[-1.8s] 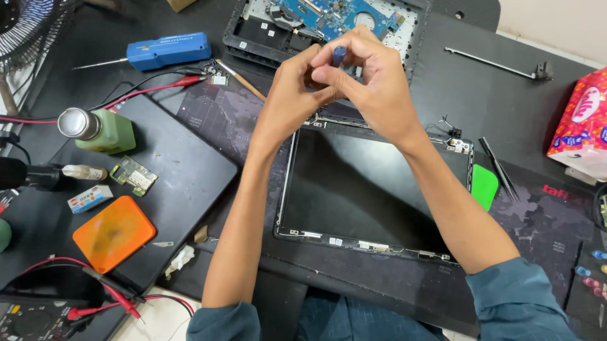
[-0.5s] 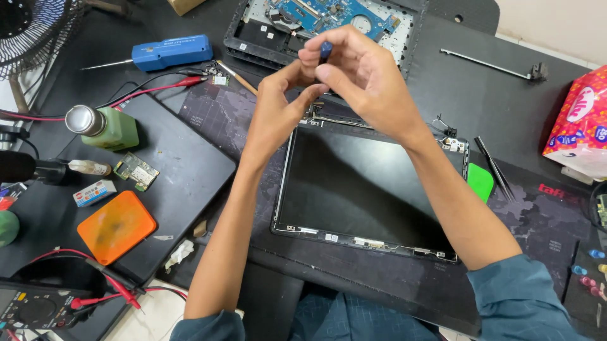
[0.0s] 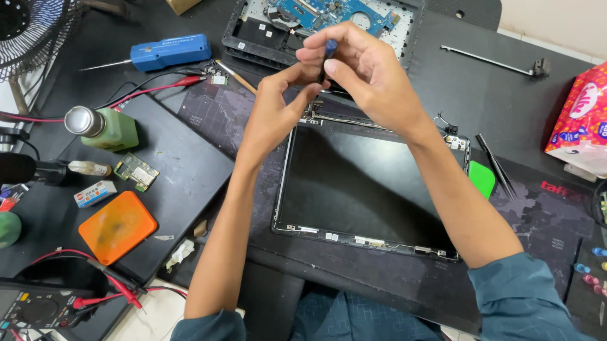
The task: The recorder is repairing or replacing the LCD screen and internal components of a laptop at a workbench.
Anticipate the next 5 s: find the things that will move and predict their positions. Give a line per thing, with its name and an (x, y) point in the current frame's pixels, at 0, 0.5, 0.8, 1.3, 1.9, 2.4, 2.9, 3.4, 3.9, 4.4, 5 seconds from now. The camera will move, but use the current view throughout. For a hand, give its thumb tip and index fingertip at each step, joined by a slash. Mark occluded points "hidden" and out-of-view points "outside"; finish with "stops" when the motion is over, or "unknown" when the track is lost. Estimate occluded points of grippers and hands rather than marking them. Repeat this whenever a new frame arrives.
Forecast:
thin black screwdriver with blue cap: (324, 70) (324, 73) (326, 68) (320, 70) (323, 68) (316, 77) (324, 68) (346, 54) (294, 82) (236, 59) (238, 106)
left hand: (320, 89)/(321, 76) (326, 91)/(324, 67) (323, 92)/(327, 69) (323, 87)/(322, 73) (322, 90)/(313, 74) (320, 97)/(302, 86) (301, 119)/(297, 104) (301, 106)/(298, 105) (268, 91)/(272, 94) (216, 67)/(232, 70) (169, 47)/(171, 47)
right hand: (325, 67)/(312, 44) (323, 76)/(314, 57) (323, 73)/(316, 59) (327, 67)/(315, 50) (319, 76)/(316, 61) (311, 88)/(313, 72) (332, 66)/(331, 47) (348, 50)/(355, 33) (270, 101)/(277, 93) (226, 74)/(228, 65) (202, 58)/(204, 53)

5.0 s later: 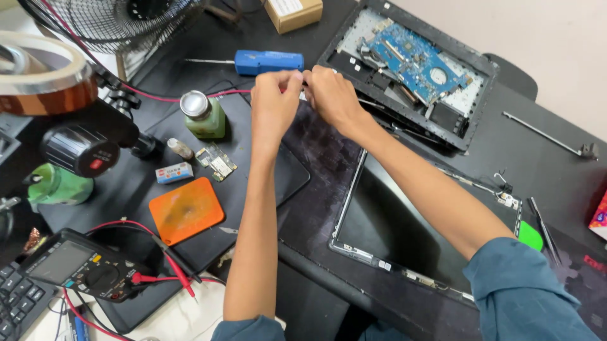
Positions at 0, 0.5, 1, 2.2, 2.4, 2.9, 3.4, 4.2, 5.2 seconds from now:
thin black screwdriver with blue cap: (330, 134) (317, 160) (302, 156) stops
metal laptop hinge bracket: (351, 191) (351, 191) (351, 191) (378, 211) (412, 241) (417, 265) (454, 181) (449, 172) (541, 194)
left hand: (299, 74)/(295, 74) (307, 69)/(307, 65) (364, 104)/(359, 87) (408, 138)/(409, 133) (441, 163)/(443, 157) (439, 178)/(444, 165) (429, 174)/(426, 171) (439, 177)/(446, 177) (439, 176)/(438, 170)
right hand: (309, 87)/(312, 83) (301, 146)/(307, 127) (345, 204)/(342, 175) (523, 247)/(519, 237) (513, 232)/(509, 222) (445, 186)/(447, 181) (455, 179)/(461, 175) (457, 198)/(456, 187) (468, 183)/(472, 162)

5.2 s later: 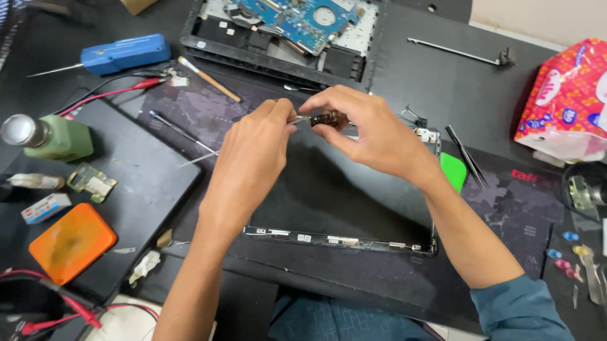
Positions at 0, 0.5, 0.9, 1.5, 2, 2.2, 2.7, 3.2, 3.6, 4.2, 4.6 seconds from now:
metal laptop hinge bracket: (266, 133) (395, 106) (584, 59) outside outside outside (575, 44) (517, 50) (489, 48) (467, 62) (467, 62)
metal laptop hinge bracket: (460, 53) (460, 53) (460, 53) (452, 51) (496, 60) (474, 65) (490, 61) (482, 45) (475, 44) (473, 51) (473, 51)
left hand: (289, 125)/(286, 120) (312, 128)/(319, 119) (383, 143)/(393, 110) (449, 100)/(452, 82) (479, 62)/(489, 38) (478, 63)/(474, 62) (479, 65)/(492, 59) (477, 60)/(499, 40) (450, 55)/(471, 36) (306, 146)/(304, 133) (278, 237)/(265, 210)
right hand: (319, 124)/(311, 100) (359, 127)/(355, 111) (504, 86)/(501, 79) (505, 49)/(526, 42) (538, 51)/(541, 39) (533, 64)/(539, 51) (510, 97)/(533, 60) (506, 93)/(520, 64) (511, 77)/(522, 47) (486, 104)/(495, 77) outside

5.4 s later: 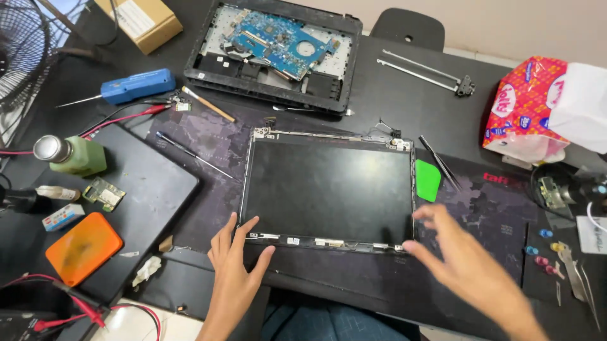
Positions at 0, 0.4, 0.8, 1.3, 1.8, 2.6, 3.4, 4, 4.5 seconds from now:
laptop LCD panel: (329, 192) (329, 192) (342, 216) (350, 204) (338, 178) (320, 166) (324, 167) (321, 165) (326, 163)
black laptop lid back cover: (329, 191) (329, 191) (342, 218) (348, 204) (336, 180) (317, 165) (319, 166) (324, 167) (324, 167)
left hand: (271, 250)/(254, 218) (243, 228)/(234, 208) (263, 225)/(272, 220) (312, 280)/(310, 250) (259, 230)/(259, 202) (268, 162)/(272, 141) (277, 168)/(274, 143) stops
right hand: (408, 248)/(421, 216) (401, 243)/(427, 224) (424, 233)/(438, 210) (418, 217)/(422, 188) (380, 154)/(376, 132) (385, 134)/(371, 124) (378, 142)/(365, 134) stops

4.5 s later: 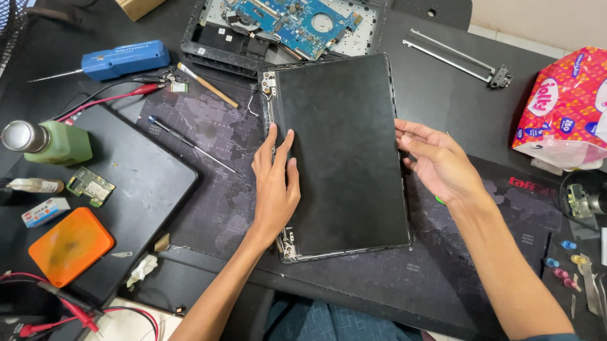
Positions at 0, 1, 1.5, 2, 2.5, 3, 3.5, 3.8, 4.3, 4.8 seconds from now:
laptop LCD panel: (343, 156) (337, 163) (289, 185) (242, 178) (217, 173) (213, 166) (214, 164) stops
left hand: (294, 162)/(291, 133) (292, 165)/(287, 135) (248, 181)/(265, 143) (229, 181)/(212, 149) (175, 172)/(165, 151) (173, 170)/(164, 149) (171, 165)/(165, 148) (172, 167)/(165, 147) (170, 168)/(163, 143) (155, 154)/(154, 132)
right hand: (404, 139)/(392, 124) (406, 141)/(379, 106) (329, 162)/(292, 115) (303, 137)/(285, 120) (296, 135)/(281, 120) (288, 139)/(280, 134) (295, 134)/(292, 133) (297, 132)/(291, 131) (297, 132)/(289, 130) (299, 135)/(292, 89)

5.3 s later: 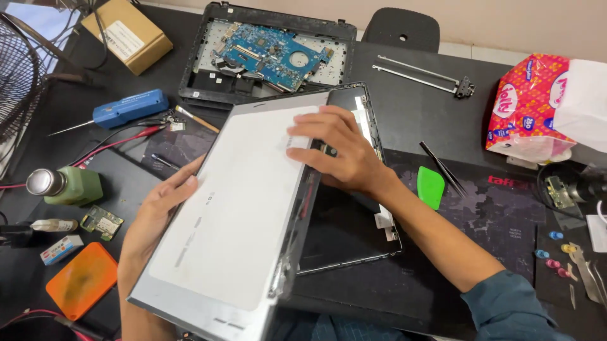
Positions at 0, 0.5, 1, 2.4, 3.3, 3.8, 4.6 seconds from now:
laptop LCD panel: (239, 210) (313, 175) (381, 168) (421, 101) (373, 133) (287, 45) (263, 53)
black laptop lid back cover: (337, 199) (337, 199) (337, 199) (332, 218) (339, 220) stops
left hand: (195, 181)/(212, 165) (256, 176)/(251, 149) (256, 172)/(247, 150) (296, 284)/(271, 252) (304, 166)/(303, 166) (246, 120)/(236, 89) (243, 121)/(232, 88)
right hand: (300, 161)/(292, 154) (389, 173)/(374, 158) (439, 163)/(430, 150) (501, 120)/(487, 97) (385, 85)/(376, 72) outside (267, 15)/(259, 6)

